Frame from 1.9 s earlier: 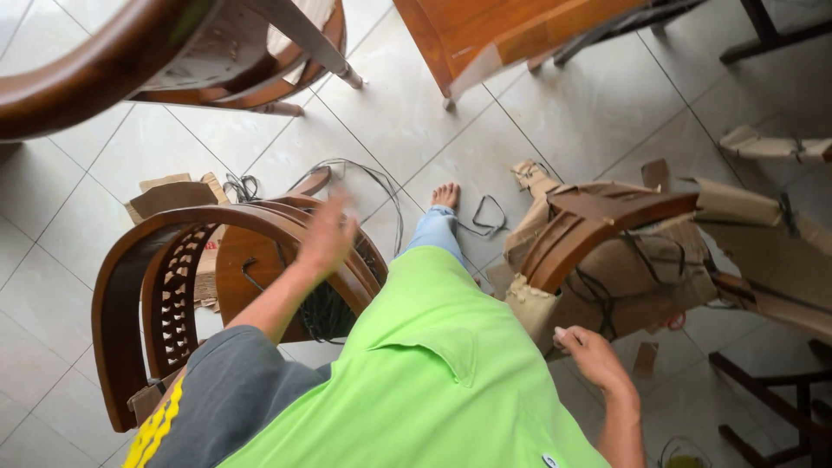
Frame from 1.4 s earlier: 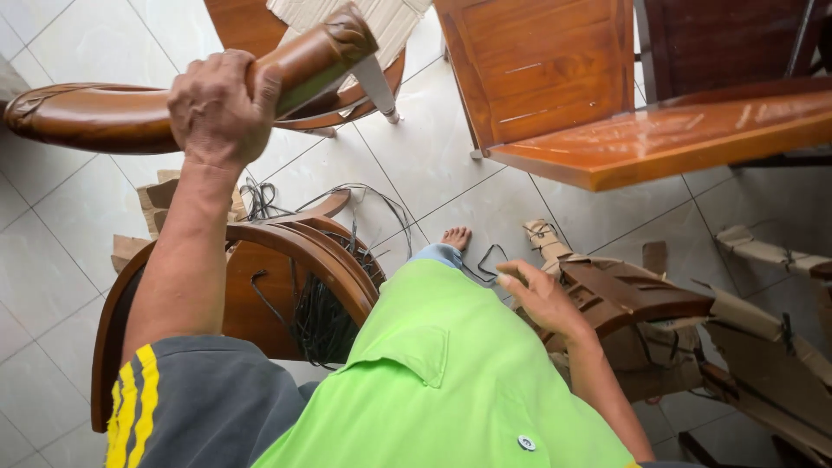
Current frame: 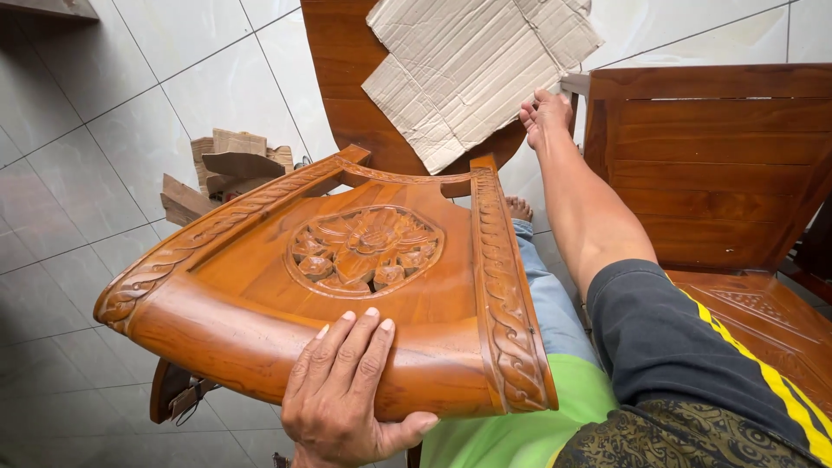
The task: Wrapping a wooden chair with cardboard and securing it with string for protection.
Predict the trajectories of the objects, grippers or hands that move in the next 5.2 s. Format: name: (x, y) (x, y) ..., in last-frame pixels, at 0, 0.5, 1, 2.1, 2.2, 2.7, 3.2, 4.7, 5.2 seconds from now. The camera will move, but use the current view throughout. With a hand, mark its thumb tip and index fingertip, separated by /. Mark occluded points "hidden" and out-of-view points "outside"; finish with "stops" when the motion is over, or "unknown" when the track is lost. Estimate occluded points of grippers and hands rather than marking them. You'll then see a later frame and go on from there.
large flattened cardboard sheet: (471, 68) (492, 54) outside outside outside outside outside outside outside
left hand: (435, 420)/(388, 327) (439, 426)/(390, 337) (426, 343)/(387, 284) unknown
right hand: (538, 91)/(554, 94) (587, 9)/(582, 3) outside outside outside outside outside outside outside

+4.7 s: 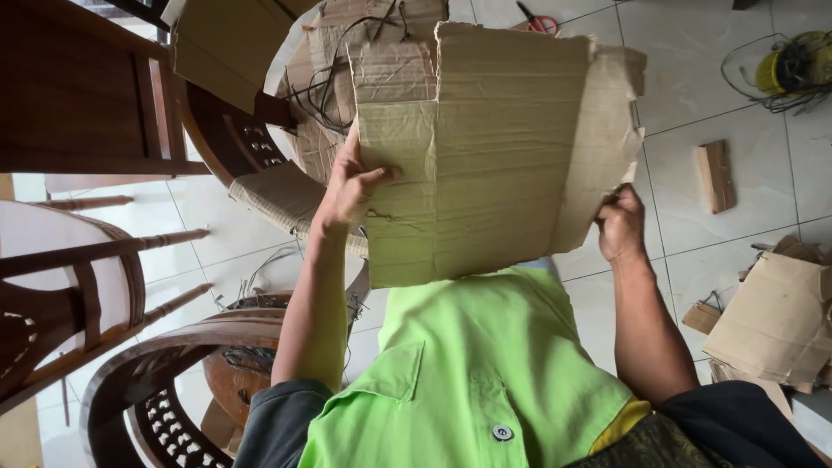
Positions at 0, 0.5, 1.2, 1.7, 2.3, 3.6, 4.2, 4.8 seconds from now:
large flattened cardboard sheet: (494, 156) (539, 125) (586, 112) (580, 126) (559, 123) (579, 151) (562, 166) (543, 162)
torn cardboard strip: hidden hidden hidden hidden hidden (610, 83) (598, 90) (705, 13)
left hand: (408, 165)/(388, 101) (454, 138)/(446, 104) (489, 164)/(481, 144) (484, 179)/(480, 165) (456, 165)/(442, 157) (574, 97)/(534, 121) (561, 116)/(556, 126) (515, 101)/(512, 129)
right hand: (590, 215)/(594, 192) (647, 152)/(634, 131) (709, 66)/(670, 61) (678, 92)/(665, 68) (671, 70)/(661, 53) (670, 90)/(649, 80) (637, 60)/(646, 83) outside

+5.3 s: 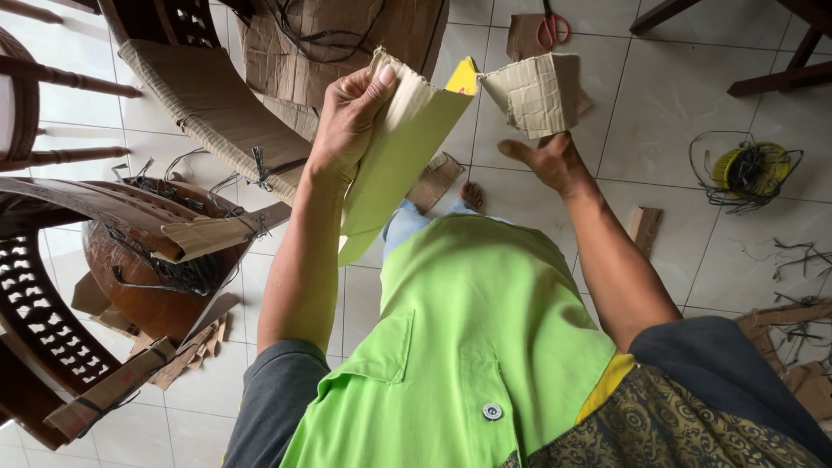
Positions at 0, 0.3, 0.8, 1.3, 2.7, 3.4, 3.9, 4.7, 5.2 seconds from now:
large flattened cardboard sheet: (400, 146) (404, 185) (439, 156) (414, 141) (218, 94) (202, 27) outside outside outside
torn cardboard strip: (533, 94) (568, 68) (569, 110) (628, 83) (582, 186) stops
left hand: (392, 73)/(391, 97) (360, 85)/(367, 102) (351, 166)/(387, 191) (319, 130)/(321, 159) (243, 139)/(247, 139) (118, 93)/(105, 92) (94, 43)/(79, 43) outside outside
right hand: (506, 143)/(531, 91) (553, 84)/(560, 112) (585, 85)/(574, 105) (626, 78)/(637, 119) (322, 86)/(321, 86) (309, 36)/(314, 7) (165, 25)/outside (92, 43)/outside outside

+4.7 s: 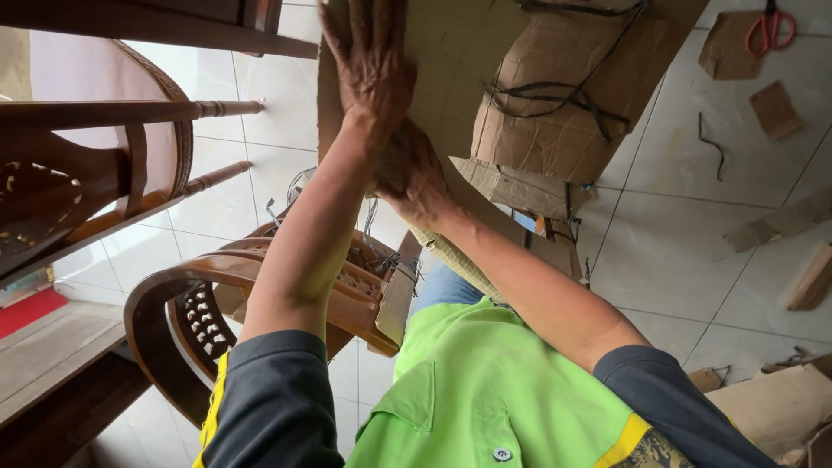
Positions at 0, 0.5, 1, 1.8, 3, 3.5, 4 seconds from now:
large flattened cardboard sheet: (429, 72) (423, 91) (397, 93) (389, 95) (376, 113) (371, 96) (381, 85)
right hand: (364, 183)/(385, 117) (400, 115)/(431, 65) (398, 94)/(415, 56) (398, 33)/outside (381, 65)/(413, 21) (383, 56)/(398, 25) (397, 90)/(399, 74)

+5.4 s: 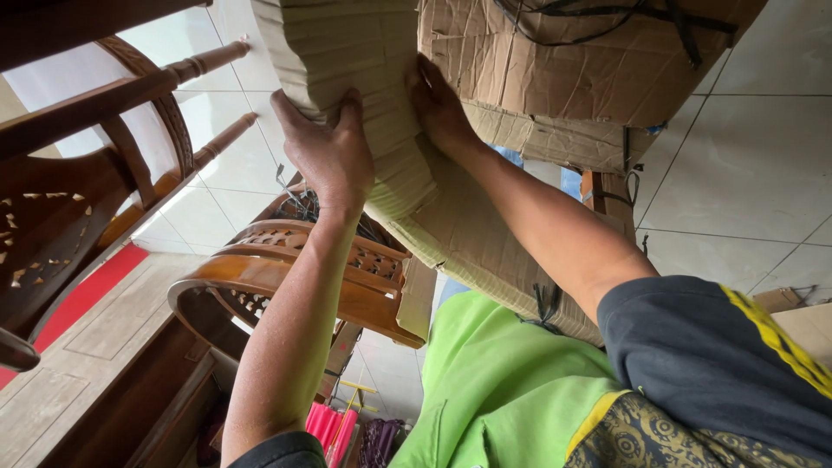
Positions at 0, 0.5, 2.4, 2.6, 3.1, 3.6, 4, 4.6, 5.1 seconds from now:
large flattened cardboard sheet: (358, 85) (344, 73) (366, 81) (364, 83) (351, 86) (347, 95) (326, 30) (285, 10) (294, 50)
black tying string: (585, 13) (585, 13) hidden outside (581, 67) (499, 120) (469, 103) (420, 47) (504, 117)
left hand: (348, 96)/(310, 96) (339, 105)/(301, 99) (349, 102)/(325, 112) (346, 105)/(325, 117) (352, 108)/(330, 117) (359, 112)/(332, 117) (358, 113)/(332, 113) (336, 111)/(332, 93) (288, 112)/(319, 83)
right hand: (409, 67)/(408, 49) (407, 6)/(408, 18) unknown

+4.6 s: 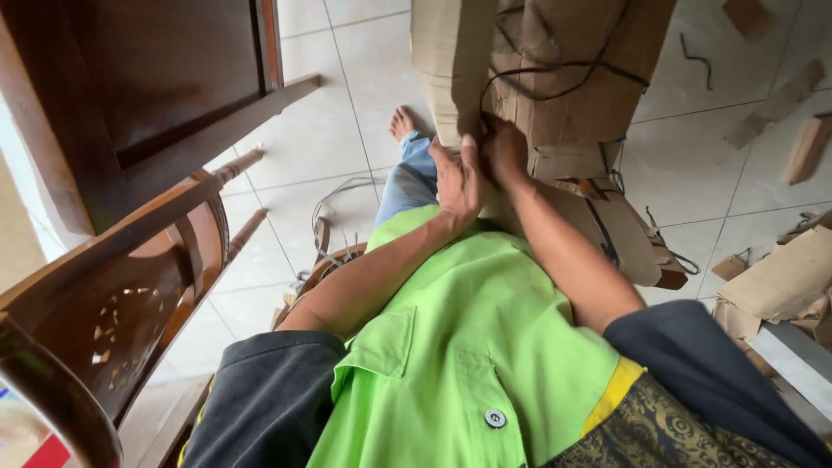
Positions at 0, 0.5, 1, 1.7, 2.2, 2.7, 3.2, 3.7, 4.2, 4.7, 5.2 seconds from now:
large flattened cardboard sheet: (455, 72) (481, 86) stops
black tying string: (489, 97) (552, 131) (647, 108) (559, 105) (568, 122) (555, 113) (550, 116) (560, 129) (558, 139) (558, 128) (557, 128)
left hand: (464, 136)/(443, 132) (452, 133)/(441, 124) (545, 147)/(555, 102) outside/(453, 32) (537, 123)/(554, 67) (550, 122)/(549, 111) (545, 104)/(541, 111) (563, 123)/(559, 133) (575, 145)/(561, 146) (571, 130)/(566, 131) (564, 123)/(567, 128)
right hand: (486, 134)/(476, 118) (571, 86)/(581, 81) (688, 81)/(688, 68) (655, 138)/(647, 150) (595, 87)/(594, 52) (586, 98)/(585, 113) (558, 135)/(553, 150) (575, 128)/(569, 142) (558, 128)/(551, 131) (573, 122)/(560, 114) (562, 124)/(559, 115)

